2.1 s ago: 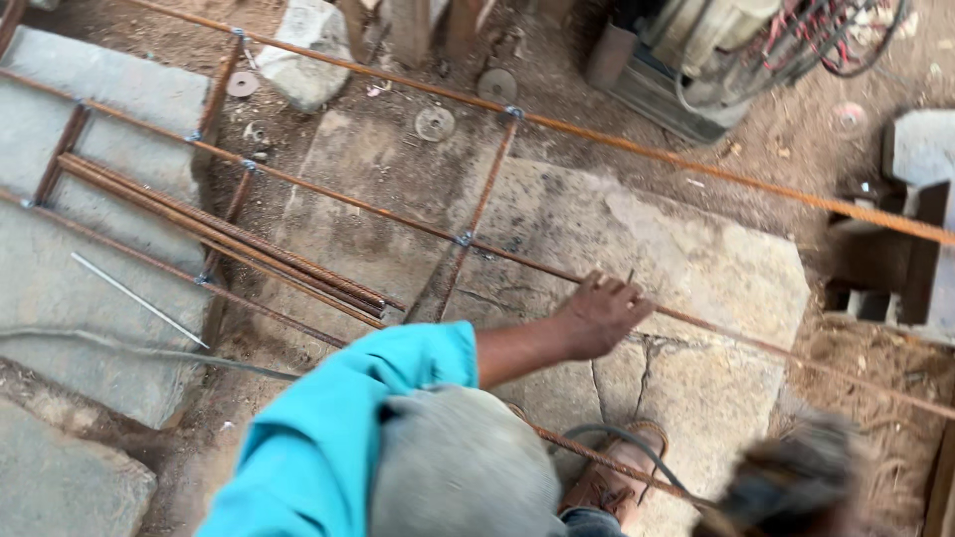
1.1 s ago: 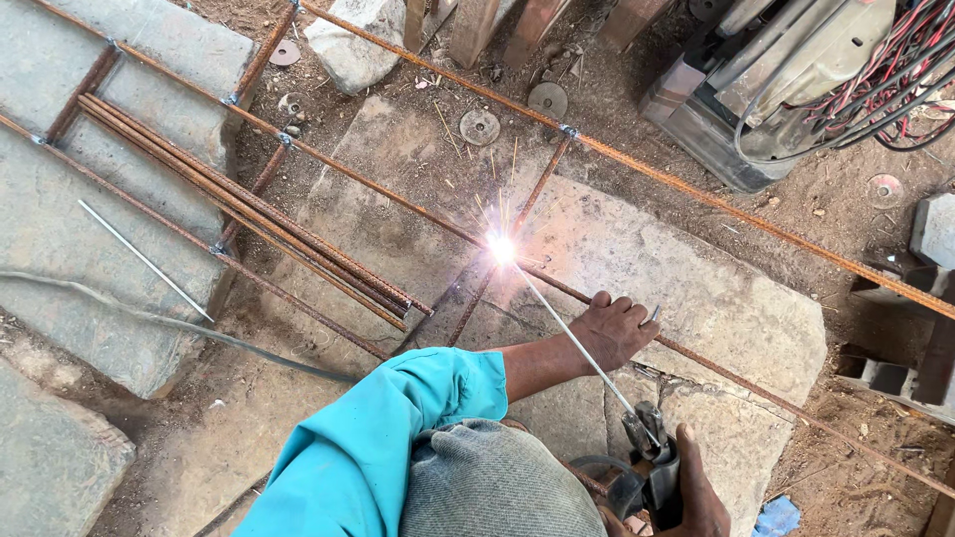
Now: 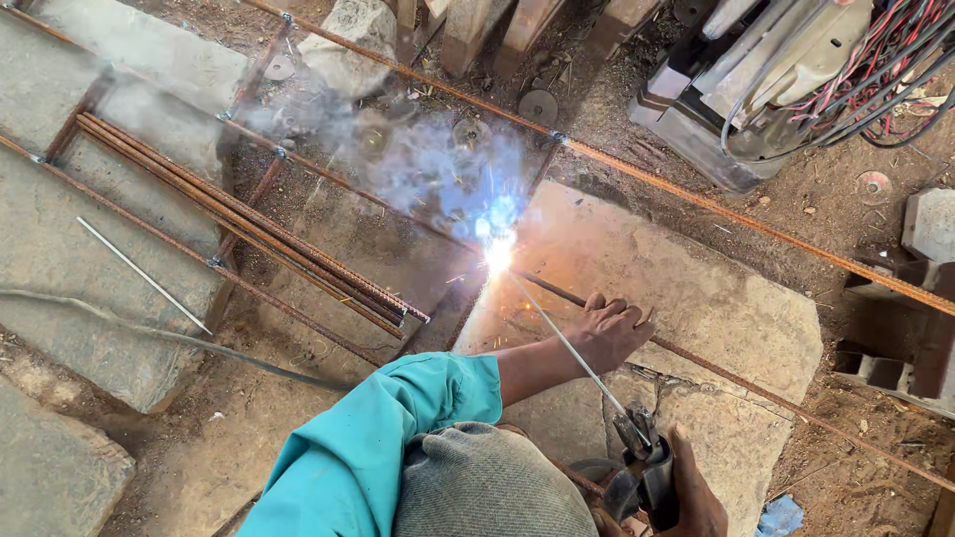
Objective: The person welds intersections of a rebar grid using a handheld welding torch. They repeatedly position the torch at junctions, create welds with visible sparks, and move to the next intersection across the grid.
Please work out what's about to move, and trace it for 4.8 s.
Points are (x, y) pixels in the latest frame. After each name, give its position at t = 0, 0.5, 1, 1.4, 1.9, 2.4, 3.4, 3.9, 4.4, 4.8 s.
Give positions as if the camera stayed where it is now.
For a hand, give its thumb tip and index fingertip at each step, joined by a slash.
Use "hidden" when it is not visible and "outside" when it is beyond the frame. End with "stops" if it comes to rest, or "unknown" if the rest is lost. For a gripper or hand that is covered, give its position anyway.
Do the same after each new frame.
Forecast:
black welding electrode holder with rod: (645, 465) (638, 457) (636, 462) (631, 453) (638, 449) (640, 447) (635, 430) (664, 420) (632, 426) (647, 425)
left hand: (629, 343)/(646, 329) (628, 342)/(643, 331) (627, 345)/(641, 335) (629, 342)/(643, 330) (629, 340)/(643, 330) (632, 339)/(648, 329) (563, 428)/(577, 414) (473, 362)/(470, 357) (355, 246)/(347, 232) (353, 247)/(352, 234)
right hand: (603, 503)/(678, 429) (597, 498)/(674, 423) (594, 503)/(670, 429) (632, 471)/(666, 423) (625, 468)/(677, 409) (625, 468)/(681, 406) (602, 472)/(675, 401) (615, 461)/(693, 385) (593, 466)/(662, 387) (604, 467)/(674, 387)

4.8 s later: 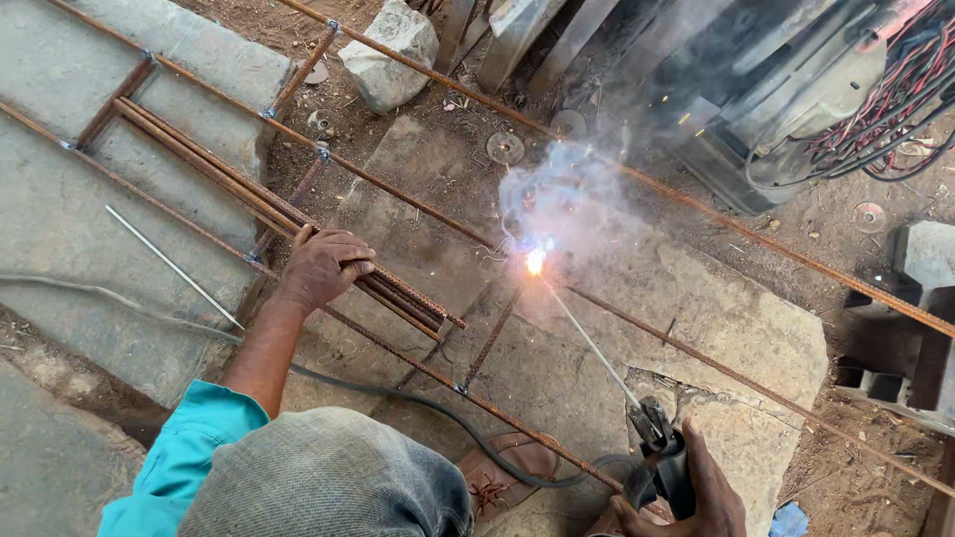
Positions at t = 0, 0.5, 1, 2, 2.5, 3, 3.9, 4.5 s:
black welding electrode holder with rod: (661, 453) (783, 504) outside outside outside outside outside outside
short rusty rebar rod: (298, 219) (412, 244) (540, 326) outside outside outside outside outside
left hand: (370, 270)/(370, 257) (497, 288)/(494, 273) (568, 357)/(567, 341) outside outside outside outside outside
right hand: (620, 494)/(687, 418) (722, 494)/(853, 483) outside outside outside outside outside outside

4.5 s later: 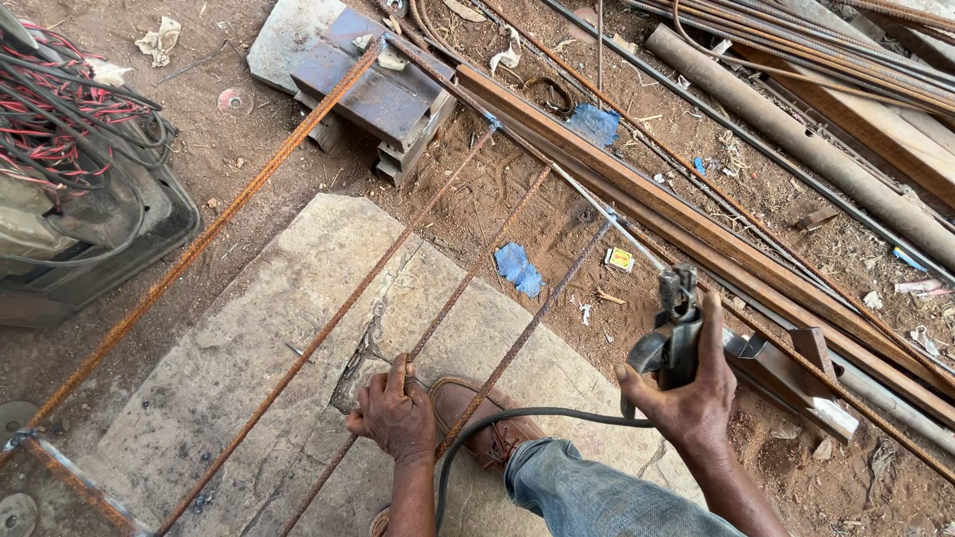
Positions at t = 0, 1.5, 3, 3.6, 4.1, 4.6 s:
black welding electrode holder with rod: (671, 336) (674, 377) (611, 422) (600, 434) (588, 432) (563, 426)
short rusty rebar rod: (412, 355) (403, 388) (367, 418) (360, 424) (343, 425) (331, 420)
left hand: (410, 385)/(402, 359) (397, 409)/(393, 392) (364, 431)/(358, 415) (356, 443)/(351, 422) (340, 445)/(336, 424) (327, 429)/(324, 419)
right hand: (621, 370)/(717, 297) (622, 406)/(728, 342) (561, 448)/(657, 387) (548, 467)/(645, 398) (536, 460)/(638, 398) (513, 461)/(605, 392)

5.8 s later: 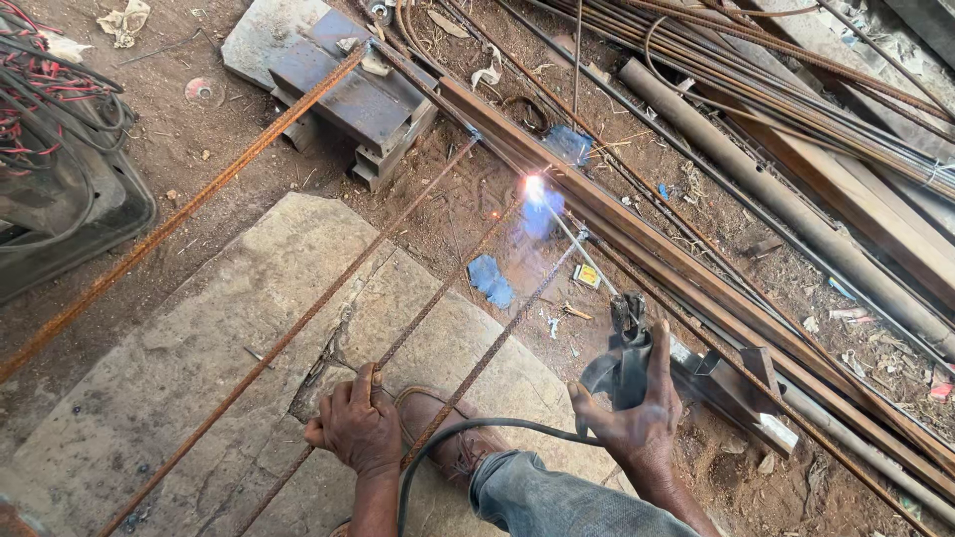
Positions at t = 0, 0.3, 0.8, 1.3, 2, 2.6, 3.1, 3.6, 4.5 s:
black welding electrode holder with rod: (624, 358) (619, 357) (618, 359) (628, 352) (457, 393) (389, 416) (375, 422) (361, 422) (368, 384)
short rusty rebar rod: (379, 367) (376, 366) (374, 369) (383, 364) (405, 335) (382, 321) (373, 313) (356, 321) (360, 305)
left hand: (371, 392)/(368, 366) (369, 391)/(365, 367) (371, 395)/(365, 368) (378, 390)/(372, 365) (328, 436)/(310, 418) (306, 411)/(292, 403) (305, 398)/(291, 390) (288, 397)/(271, 391) (293, 387)/(274, 376)
right hand: (572, 391)/(667, 321) (569, 391)/(661, 322) (569, 392)/(658, 323) (579, 386)/(672, 319) (484, 466)/(432, 321) (433, 464)/(352, 377) (417, 470)/(331, 391) (410, 462)/(317, 392) (388, 438)/(331, 339)

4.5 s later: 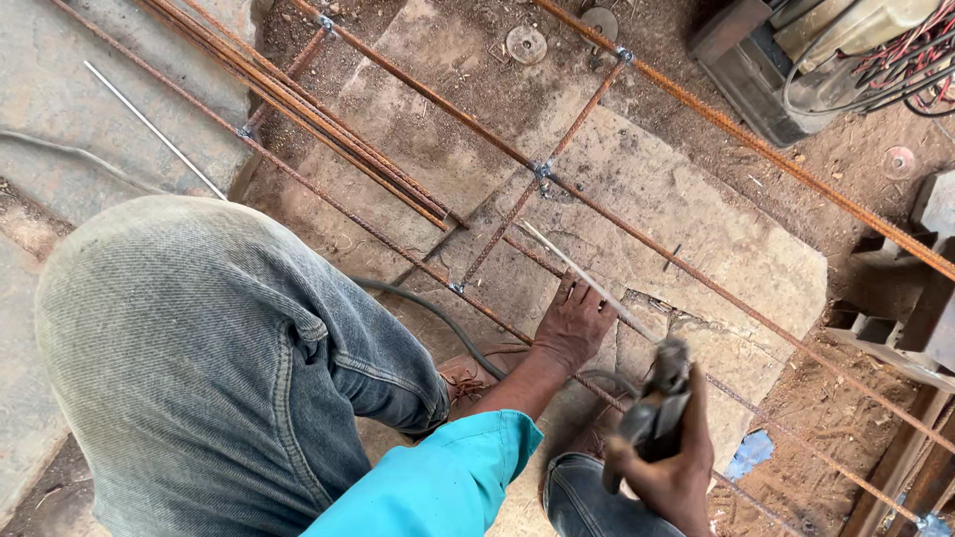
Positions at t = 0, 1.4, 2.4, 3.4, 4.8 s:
black welding electrode holder with rod: (657, 410) (612, 373) (613, 373) (607, 372) (598, 371)
short rusty rebar rod: (707, 377) (700, 346) (696, 348) stops
left hand: (608, 312)/(616, 294) (601, 287)/(609, 270) (600, 282)/(602, 272) (596, 290)/(606, 271) (598, 280)/(602, 266)
right hand: (610, 434)/(690, 367) (574, 416)/(639, 334) (576, 418)/(642, 336) (570, 413)/(634, 331) (560, 416)/(622, 332)

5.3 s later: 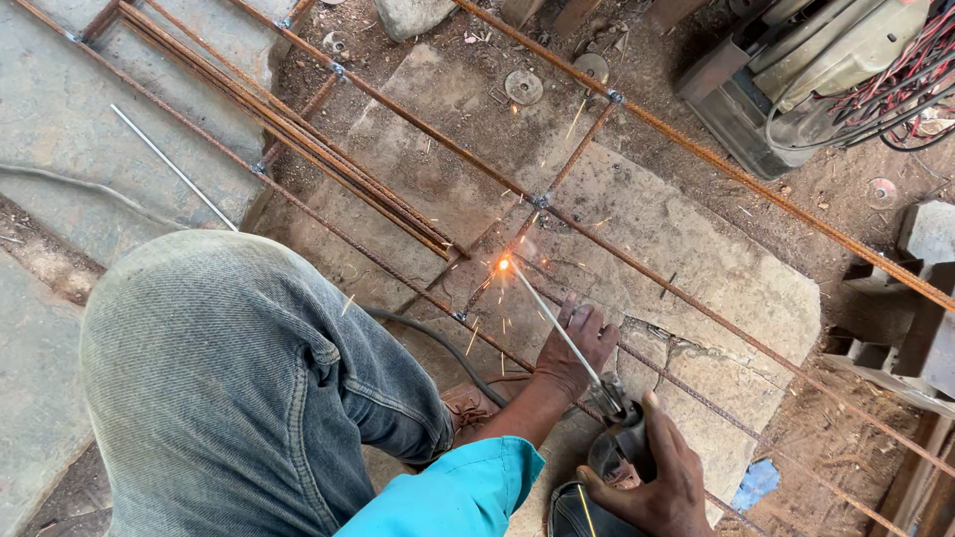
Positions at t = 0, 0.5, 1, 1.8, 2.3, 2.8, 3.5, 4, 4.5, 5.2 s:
black welding electrode holder with rod: (624, 430) (607, 421) (608, 429) (699, 446) (745, 503) outside outside outside outside outside
short rusty rebar rod: (707, 403) (703, 403) (697, 400) (671, 413) stops
short rusty rebar rod: (304, 130) (304, 130) (304, 130) (285, 121) (444, 203) (665, 403) (675, 378) (732, 403) (723, 395) (711, 391)
left hand: (610, 336)/(613, 324) (610, 332)/(611, 321) (609, 344)/(610, 323) (376, 193)/(382, 189) (551, 287)/(562, 258) (589, 342)/(590, 339) (639, 372)/(648, 371) (685, 378)/(677, 366) (671, 370)/(680, 362) (659, 366)/(667, 356)
right hand: (584, 473)/(649, 391) (574, 468)/(635, 382) (573, 465)/(636, 386) (630, 451)/(733, 427) (656, 483)/(783, 501) (693, 534)/outside outside outside outside outside

